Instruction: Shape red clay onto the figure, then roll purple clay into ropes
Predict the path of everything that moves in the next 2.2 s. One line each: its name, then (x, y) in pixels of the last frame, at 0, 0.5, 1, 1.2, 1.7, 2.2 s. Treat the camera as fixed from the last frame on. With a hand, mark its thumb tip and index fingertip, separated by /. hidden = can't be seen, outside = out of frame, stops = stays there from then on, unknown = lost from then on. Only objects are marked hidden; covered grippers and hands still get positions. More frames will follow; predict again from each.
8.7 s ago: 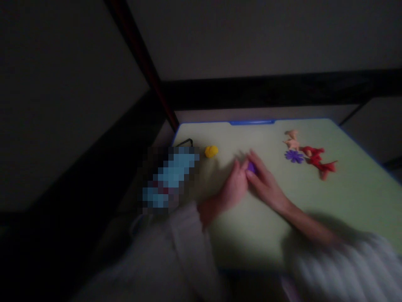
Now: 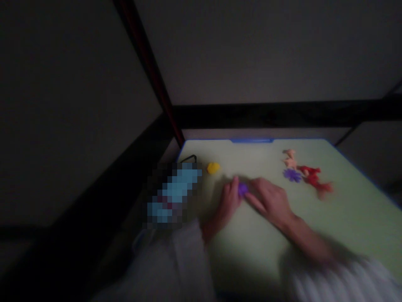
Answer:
purple clay lump: (242, 190) (249, 191) (250, 185) (249, 182) (251, 187) (252, 190)
right hand: (245, 196)/(246, 189) (247, 198)/(245, 184) (251, 193)/(248, 178) (253, 191)/(249, 177) (249, 196)/(247, 182) (249, 195)/(249, 186)

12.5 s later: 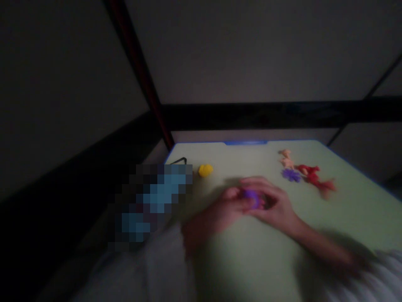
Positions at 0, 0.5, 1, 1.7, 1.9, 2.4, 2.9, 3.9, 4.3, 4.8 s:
purple clay lump: (252, 199) (250, 201) (251, 192) (256, 203) (257, 204) (260, 206) (268, 200) (271, 178) (273, 181) (268, 181)
right hand: (245, 215)/(242, 191) (245, 217)/(241, 191) (248, 202)/(243, 186) (244, 215)/(252, 202) (246, 217)/(252, 203) (249, 207)/(253, 207) (255, 200)/(262, 214) (271, 167)/(266, 167) (271, 167)/(265, 175) (268, 178)/(264, 168)

